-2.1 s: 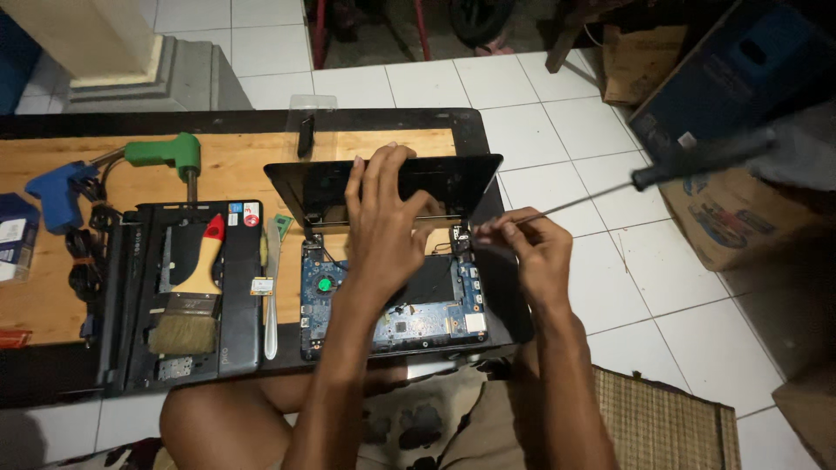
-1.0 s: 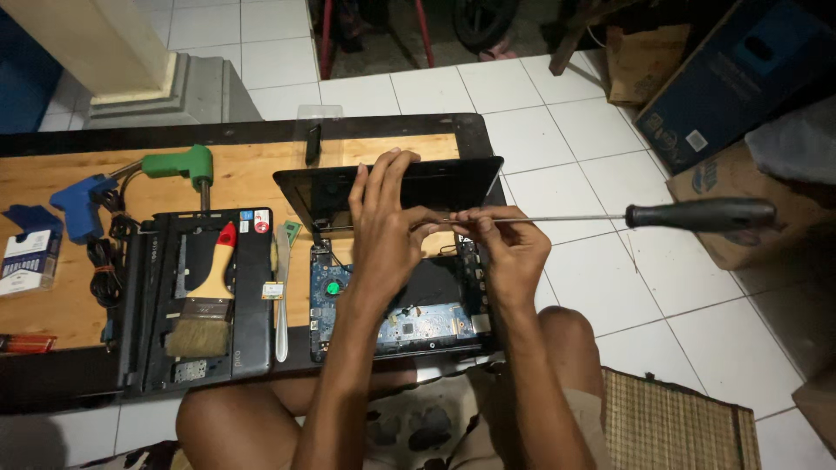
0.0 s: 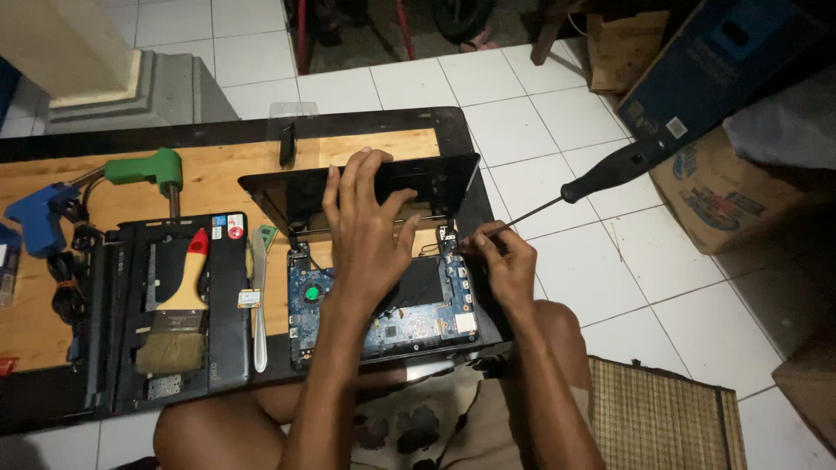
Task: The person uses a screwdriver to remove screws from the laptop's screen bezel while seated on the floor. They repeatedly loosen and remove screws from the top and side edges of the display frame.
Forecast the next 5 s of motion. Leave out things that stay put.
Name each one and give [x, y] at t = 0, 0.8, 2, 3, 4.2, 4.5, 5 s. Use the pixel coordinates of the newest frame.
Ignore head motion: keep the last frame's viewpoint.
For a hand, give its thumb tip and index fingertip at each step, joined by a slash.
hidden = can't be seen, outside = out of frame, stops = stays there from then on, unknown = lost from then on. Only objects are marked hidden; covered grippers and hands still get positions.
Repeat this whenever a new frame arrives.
long black-handled screwdriver: [571, 193] [512, 185] [484, 182] [488, 177] [508, 168] [526, 183] [537, 180]
left hand: [417, 220]/[412, 199] [416, 220]/[410, 207] [414, 220]/[406, 213] [411, 221]/[405, 215] stops
right hand: [474, 236]/[470, 237] [451, 239]/[457, 235] [453, 237]/[460, 227] [456, 227]/[460, 214] [462, 208]/[470, 212] [484, 206]/[466, 194] [480, 200]/[488, 218]

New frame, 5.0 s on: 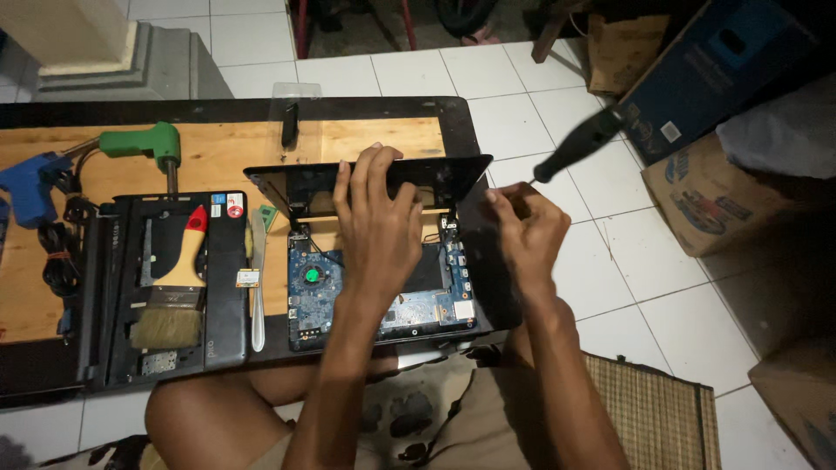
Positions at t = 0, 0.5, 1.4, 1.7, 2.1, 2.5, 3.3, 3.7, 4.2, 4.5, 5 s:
long black-handled screwdriver: [543, 172] [605, 118] [471, 90] [478, 96] [477, 136] [481, 138] [480, 144] stops
left hand: [416, 210]/[411, 205] [411, 212]/[406, 199] [464, 302]/[447, 268] [461, 300]/[443, 260] [448, 266]/[445, 264] [443, 250]/[434, 258] [442, 252]/[439, 246] [442, 249]/[443, 248] [437, 252]/[438, 256] stops
right hand: [486, 190]/[493, 208] [576, 152]/[556, 151] [461, 126]/[443, 122] [467, 132]/[452, 120] [470, 166]/[474, 182] [465, 173]/[472, 181] [465, 178]/[460, 176] stops

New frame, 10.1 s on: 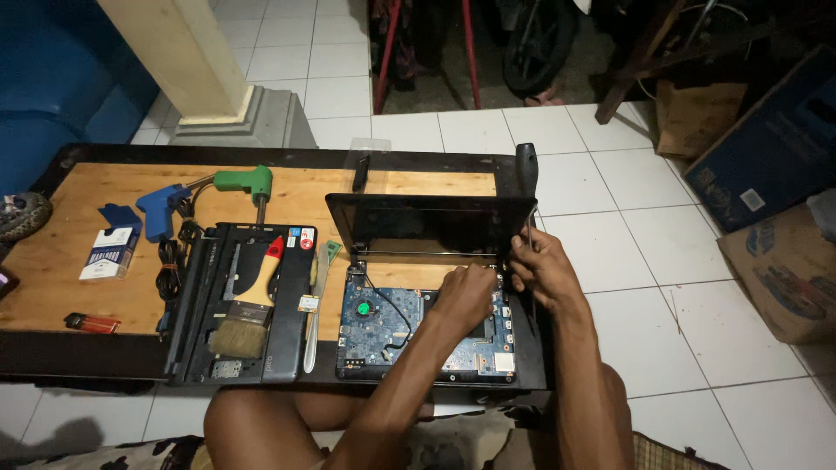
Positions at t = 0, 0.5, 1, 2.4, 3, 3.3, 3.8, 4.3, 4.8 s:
left hand: [489, 299]/[483, 293] [482, 292]/[479, 287] [487, 286]/[478, 287] [492, 287]/[482, 287] [484, 295]/[482, 287] [482, 298]/[482, 279] [482, 307]/[484, 284] [512, 352]/[496, 310] [500, 326]/[495, 303]
right hand: [511, 240]/[506, 237] [512, 238]/[506, 234] [512, 239]/[506, 237] [512, 238]/[507, 239] [512, 240]/[506, 238] [512, 240]/[506, 239] [510, 239]/[507, 242] [509, 241]/[515, 247] [511, 241]/[522, 253]

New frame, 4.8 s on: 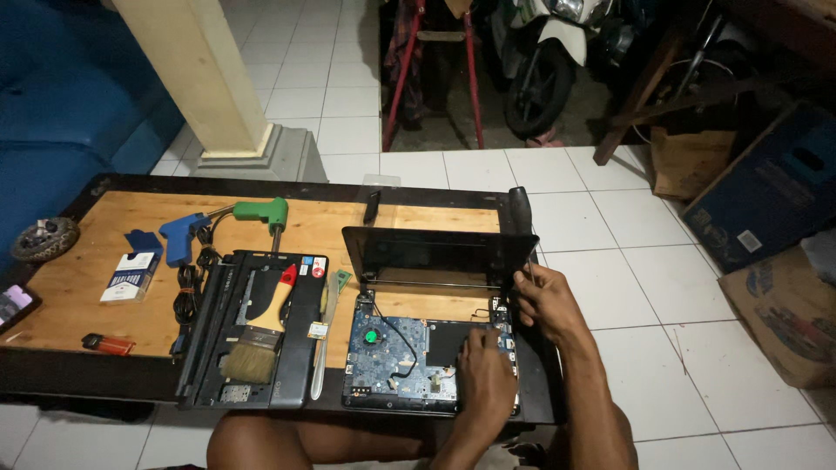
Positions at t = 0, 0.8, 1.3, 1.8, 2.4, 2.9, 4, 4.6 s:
left hand: [503, 357]/[499, 334] [511, 379]/[498, 329] [507, 374]/[496, 329] [513, 380]/[497, 332] [492, 377]/[495, 320] [493, 347]/[500, 326] stops

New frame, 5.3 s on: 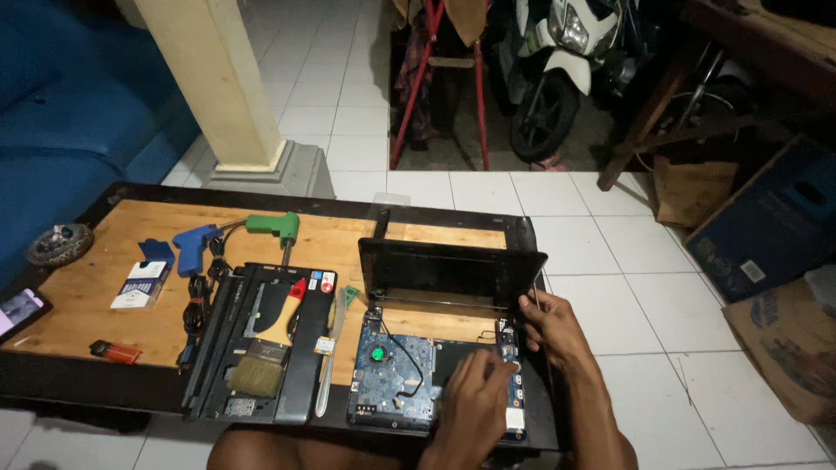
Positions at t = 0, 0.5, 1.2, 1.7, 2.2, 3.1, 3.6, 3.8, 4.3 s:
long black-handled screwdriver: [530, 270] [531, 271] [565, 258] [554, 223] [553, 228] stops
left hand: [502, 380]/[514, 367] [462, 373]/[477, 355] [447, 289]/[444, 235] [444, 288]/[445, 234] [442, 292]/[445, 236] [499, 360]/[492, 345] [487, 345]/[487, 343] [497, 350]/[492, 349] [493, 340]/[491, 347]
right hand: [518, 298]/[526, 308] [518, 299]/[527, 307] [545, 279]/[540, 271] [529, 255]/[528, 246] stops

